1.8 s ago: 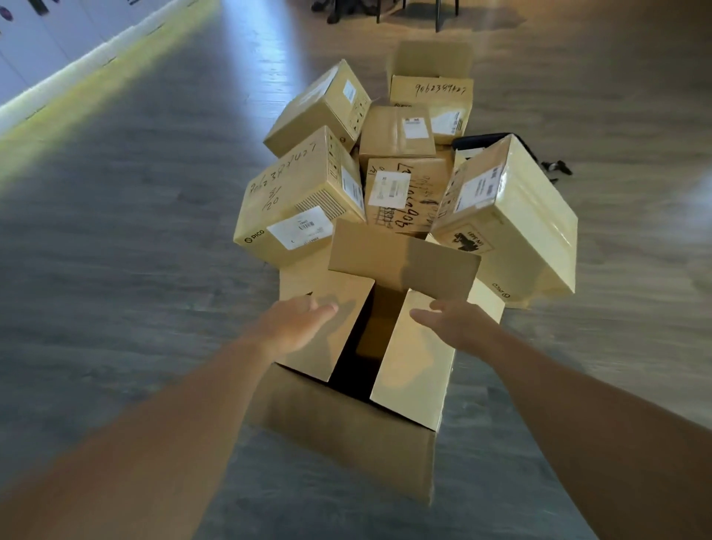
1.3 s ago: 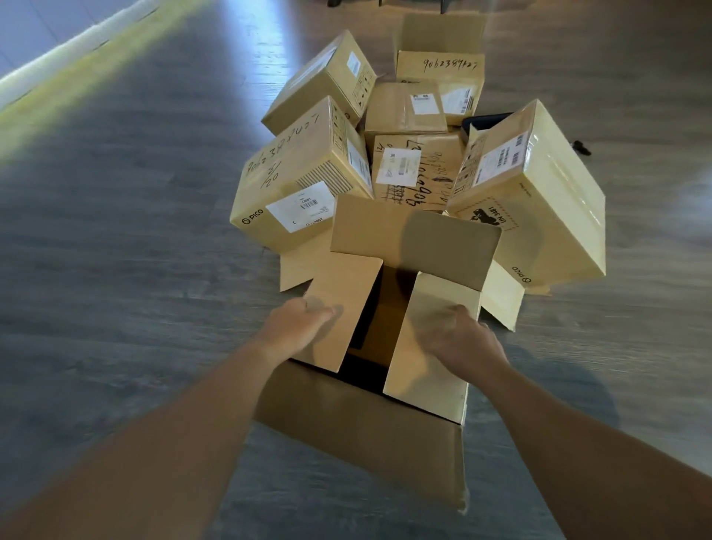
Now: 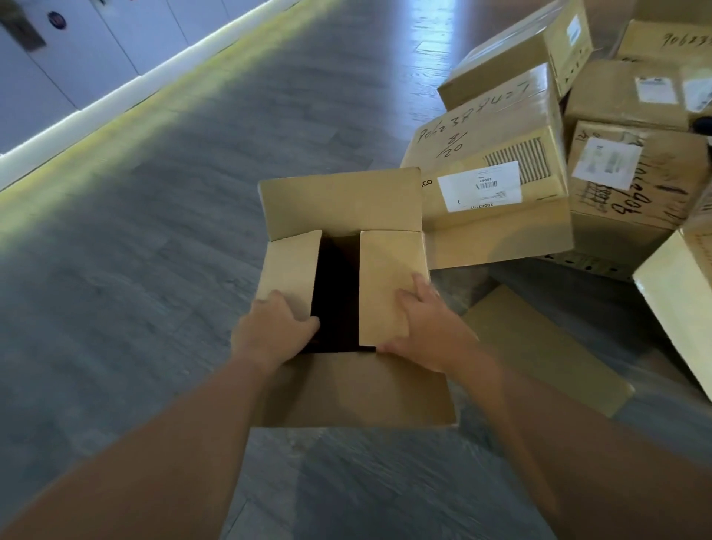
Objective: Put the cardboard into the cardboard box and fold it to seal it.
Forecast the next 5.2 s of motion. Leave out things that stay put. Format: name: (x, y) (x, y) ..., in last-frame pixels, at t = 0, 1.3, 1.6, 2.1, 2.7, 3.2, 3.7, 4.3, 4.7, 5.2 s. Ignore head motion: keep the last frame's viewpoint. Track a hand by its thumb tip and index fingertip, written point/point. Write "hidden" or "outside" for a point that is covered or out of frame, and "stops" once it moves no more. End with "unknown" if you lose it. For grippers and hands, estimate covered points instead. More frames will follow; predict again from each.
cardboard box marked 11/20: (345, 298) (328, 287) (325, 291) (318, 296) (313, 293) stops
flat cardboard sheets: (545, 356) (545, 356) (545, 356) (545, 356) (545, 356) (542, 373) (561, 386) (595, 364) (555, 272) (303, 257)
left hand: (318, 318)/(284, 313) (282, 331)/(273, 338) (259, 337)/(244, 332) (285, 311)/(285, 312) (483, 358)/(481, 366) (462, 358)/(457, 359) (469, 365)/(471, 368) (487, 354)/(481, 344) (437, 287)/(428, 278) (242, 325)/(227, 326)
right hand: (375, 348)/(396, 297) (442, 303)/(441, 275) (413, 305)/(427, 290) (427, 309)/(437, 287) (577, 422)/(578, 420) (563, 435)/(564, 444) (590, 442)/(599, 445) (631, 409)/(663, 416) (598, 314)/(634, 299) (365, 270)/(375, 249)

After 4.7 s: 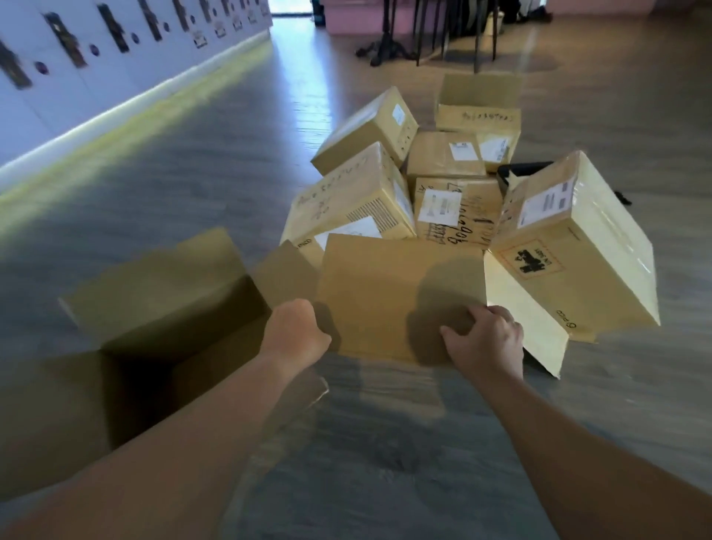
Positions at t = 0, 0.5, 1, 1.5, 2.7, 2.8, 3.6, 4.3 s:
cardboard box marked 11/20: (178, 362) (178, 362) (178, 362) (204, 363) (196, 347) (193, 349) (220, 357) (273, 378)
flat cardboard sheets: (400, 301) (189, 332) (193, 360) (205, 376) hidden hidden hidden hidden
left hand: (317, 333)/(306, 327) (126, 418)/(107, 424) (127, 427)/(110, 448) (57, 456)/(33, 451) (92, 466)/(124, 418) (101, 453)/(126, 422) (161, 407)/(140, 386) (197, 429)/(176, 388)
right hand: (439, 326)/(462, 309) (253, 331)/(261, 310) (261, 354)/(264, 351) (308, 329)/(325, 321) (312, 355)/(278, 345) (298, 352)/(279, 348) (299, 359)/(300, 364) (324, 294)/(344, 256)

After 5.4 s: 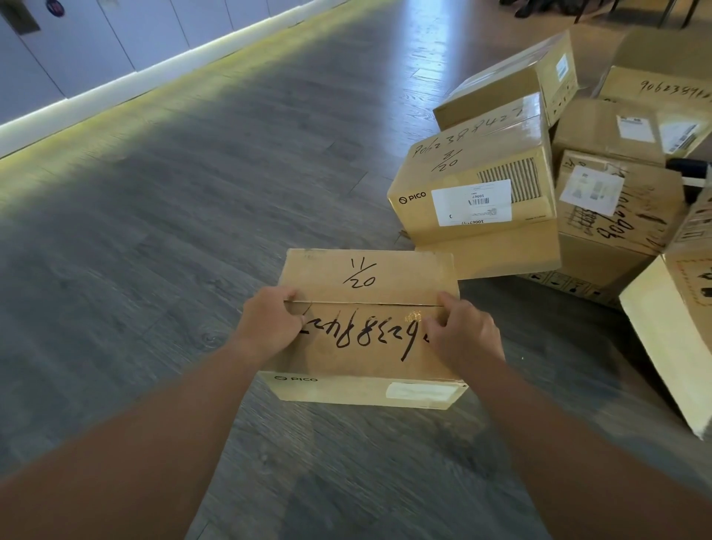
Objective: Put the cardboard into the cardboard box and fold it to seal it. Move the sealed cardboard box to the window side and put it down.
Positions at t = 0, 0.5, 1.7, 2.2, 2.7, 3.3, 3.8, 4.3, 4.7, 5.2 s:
cardboard box marked 11/20: (367, 323) (362, 235) hidden outside outside outside outside outside outside outside
left hand: (303, 314)/(297, 292) (273, 223)/(268, 198) unknown
right hand: (428, 313)/(436, 306) (438, 216)/(456, 196) unknown

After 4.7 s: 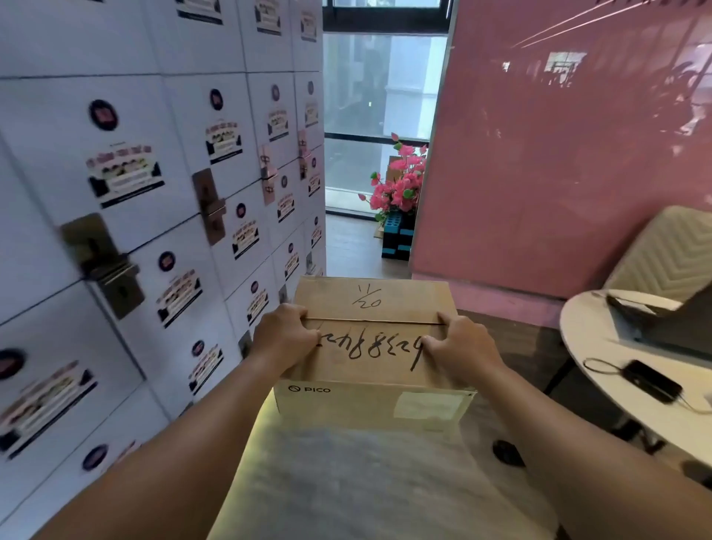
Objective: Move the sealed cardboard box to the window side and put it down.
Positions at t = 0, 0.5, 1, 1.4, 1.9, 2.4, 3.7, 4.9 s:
cardboard box marked 11/20: (375, 350) (396, 227) (389, 171) (373, 144) (366, 136) (347, 134) (330, 186) (324, 190)
left hand: (319, 328)/(310, 319) (362, 230)/(356, 228) (363, 182)/(357, 181) (354, 156)/(349, 155) (349, 143)/(345, 143) (334, 144)/(330, 144) (317, 189)/(317, 189) (326, 192)/(324, 195)
right hand: (420, 334)/(435, 309) (420, 234)/(426, 230) (403, 182)/(409, 178) (388, 156)/(393, 154) (377, 143)/(379, 142) (359, 143)/(360, 142) (339, 191)/(342, 191) (336, 190)/(340, 193)

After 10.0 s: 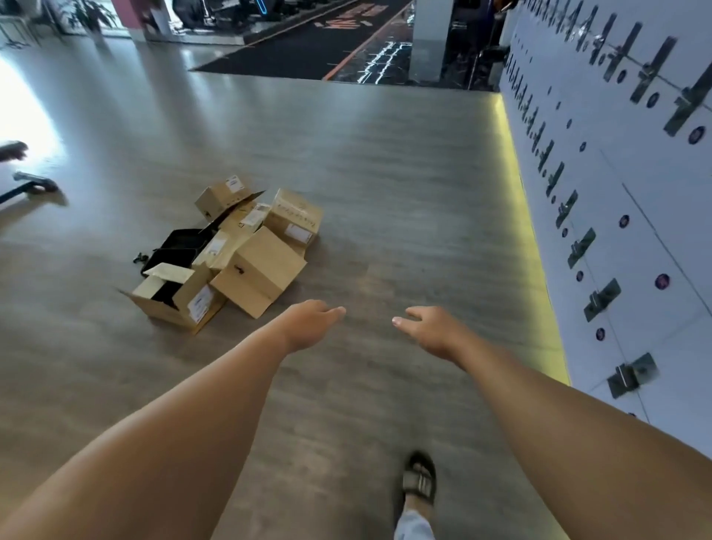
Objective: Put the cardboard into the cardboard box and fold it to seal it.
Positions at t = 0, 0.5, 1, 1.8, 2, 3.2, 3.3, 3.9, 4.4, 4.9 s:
cardboard box marked 8/20: (293, 219) (293, 219) (293, 219) (293, 219) (293, 219) (294, 220) (294, 219) (309, 192) (316, 185) (314, 179)
left hand: (344, 309)/(330, 310) (366, 182)/(360, 197) (336, 139)/(333, 152) (302, 127)/(301, 138) (294, 140)/(294, 150) (291, 216)/(289, 221) (293, 215)/(290, 219) (307, 190)/(302, 190) (308, 176)/(310, 182) (312, 183)/(311, 181)
right hand: (390, 320)/(406, 310) (395, 188)/(403, 190) (365, 140)/(371, 144) (321, 122)/(320, 126) (312, 132)/(310, 136) (300, 203)/(296, 203) (301, 202)/(298, 201) (317, 178)/(318, 176) (326, 170)/(325, 175) (330, 174)/(330, 176)

